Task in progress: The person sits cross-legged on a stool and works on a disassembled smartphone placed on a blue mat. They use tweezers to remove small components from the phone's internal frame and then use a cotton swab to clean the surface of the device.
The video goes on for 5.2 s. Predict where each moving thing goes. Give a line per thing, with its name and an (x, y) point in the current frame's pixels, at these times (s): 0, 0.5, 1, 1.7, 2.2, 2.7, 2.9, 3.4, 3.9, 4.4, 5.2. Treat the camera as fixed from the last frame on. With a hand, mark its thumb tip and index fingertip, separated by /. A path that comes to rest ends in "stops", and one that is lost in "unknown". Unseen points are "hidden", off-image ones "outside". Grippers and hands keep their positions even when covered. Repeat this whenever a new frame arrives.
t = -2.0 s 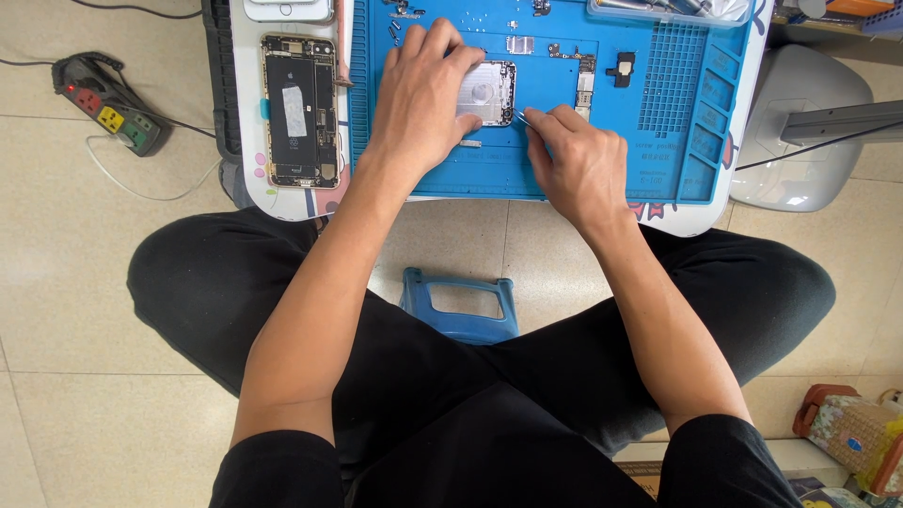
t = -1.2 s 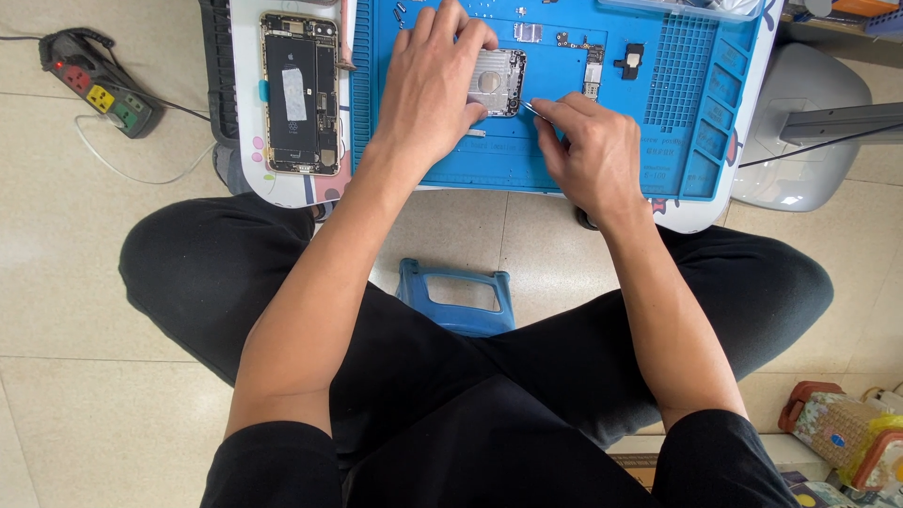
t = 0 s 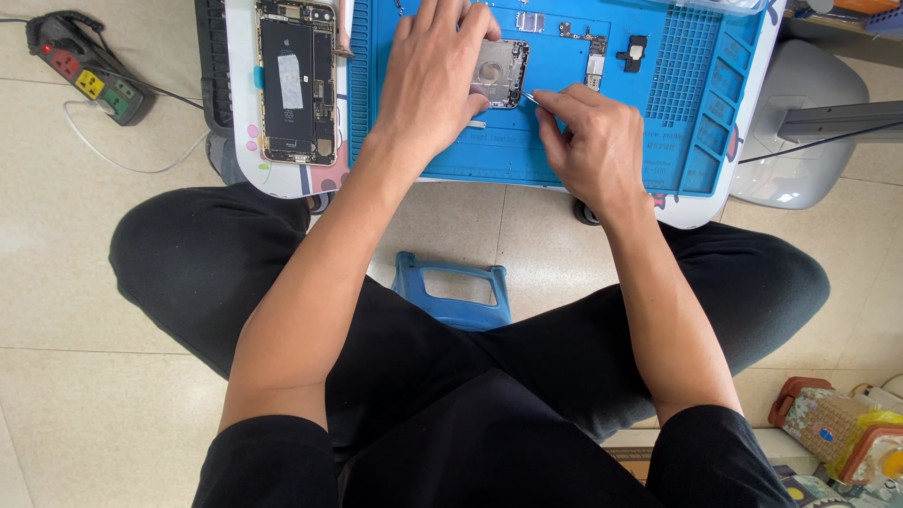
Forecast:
metal tweezers: (542, 104) (539, 104) (535, 102) (553, 111) stops
right hand: (543, 106)/(534, 94) (541, 106)/(532, 94) (540, 103)/(533, 96) (538, 103)/(538, 92) (530, 100)/(534, 110) stops

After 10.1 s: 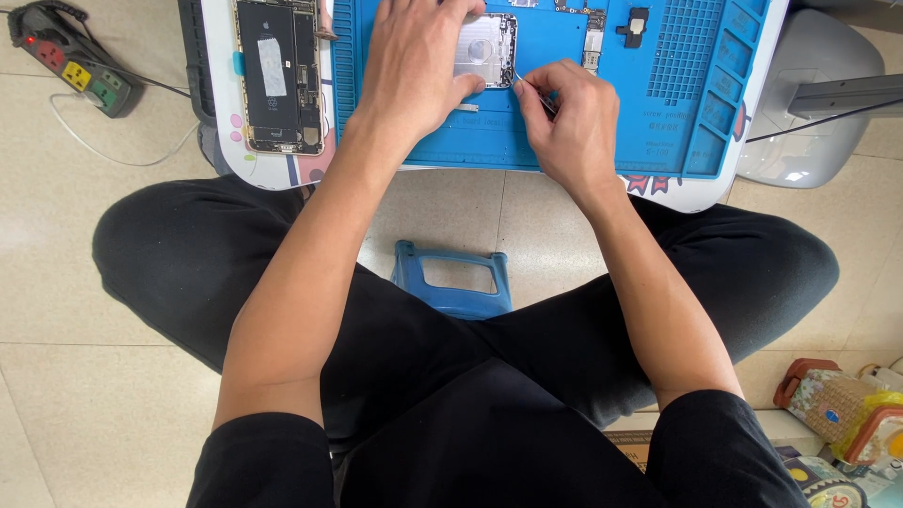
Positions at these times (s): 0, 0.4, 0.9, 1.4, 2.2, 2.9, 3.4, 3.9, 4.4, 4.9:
metal tweezers: (546, 102) (544, 102) (546, 102) (547, 102) (545, 101) (544, 102) (543, 104) (541, 106) (540, 105) (572, 90)
right hand: (520, 80)/(524, 94) (522, 80)/(525, 92) (521, 83)/(525, 95) (521, 82)/(524, 95) (523, 81)/(524, 93) (523, 81)/(526, 93) (522, 81)/(526, 95) (522, 82)/(526, 94) (523, 81)/(527, 95) (548, 68)/(542, 80)

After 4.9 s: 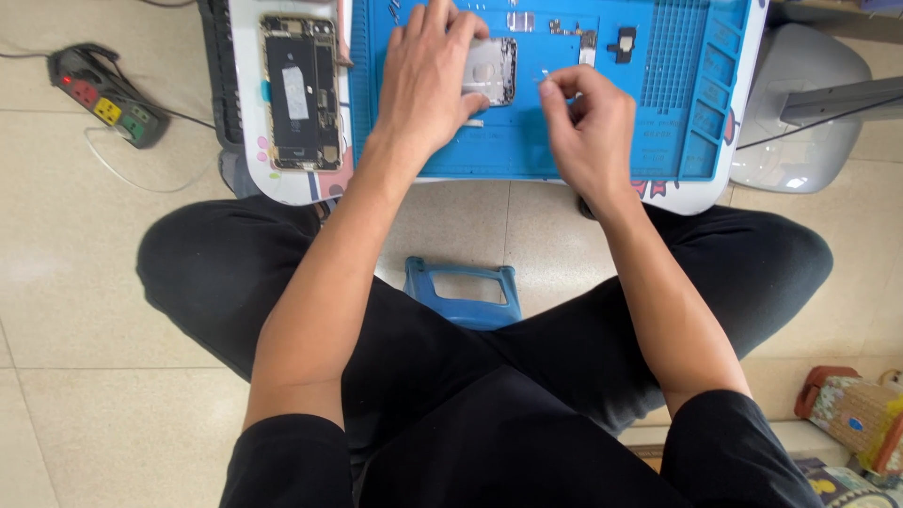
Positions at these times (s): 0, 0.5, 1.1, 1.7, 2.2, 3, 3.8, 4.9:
silver phone housing: (474, 72) (486, 51) (536, 142) (528, 155) stops
metal tweezers: (570, 102) (583, 78) (618, 94) (574, 110) (575, 112) (569, 112) stops
left hand: (490, 102)/(478, 34) (505, 68)/(500, 41) (540, 117)/(541, 69) (530, 123)/(529, 62) (530, 127)/(533, 69) (532, 129)/(534, 72) (530, 125)/(529, 67) (534, 122)/(532, 74)
right hand: (547, 83)/(542, 94) (567, 59)/(550, 59) (595, 73)/(600, 58) (550, 101)/(551, 91) (552, 99)/(550, 96) stops

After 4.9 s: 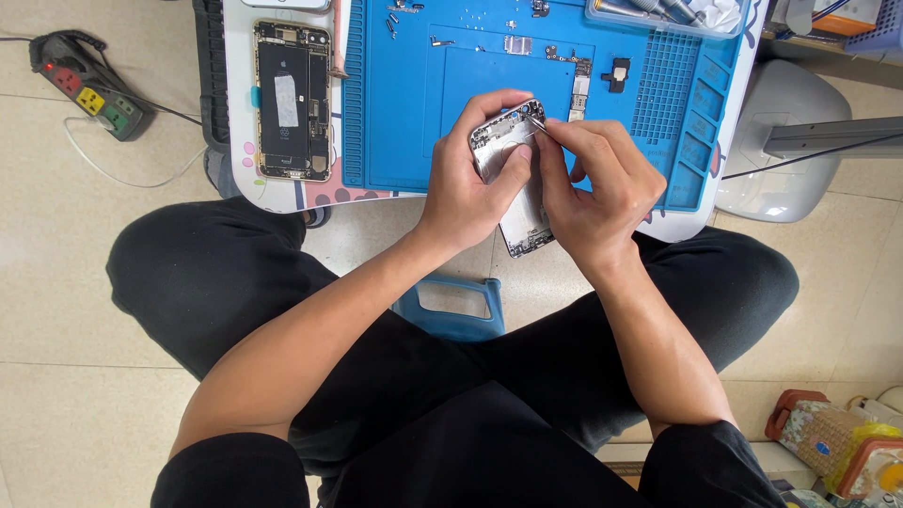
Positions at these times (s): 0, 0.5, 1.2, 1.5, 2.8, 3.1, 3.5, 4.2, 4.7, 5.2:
metal tweezers: (559, 140) (560, 145) (573, 149) (574, 150) (563, 151) (557, 149) (557, 148) (559, 148) (569, 148) (571, 149)
left hand: (526, 147)/(527, 99) (525, 144)/(524, 96) (529, 147)/(530, 100) (530, 148)/(518, 114) stops

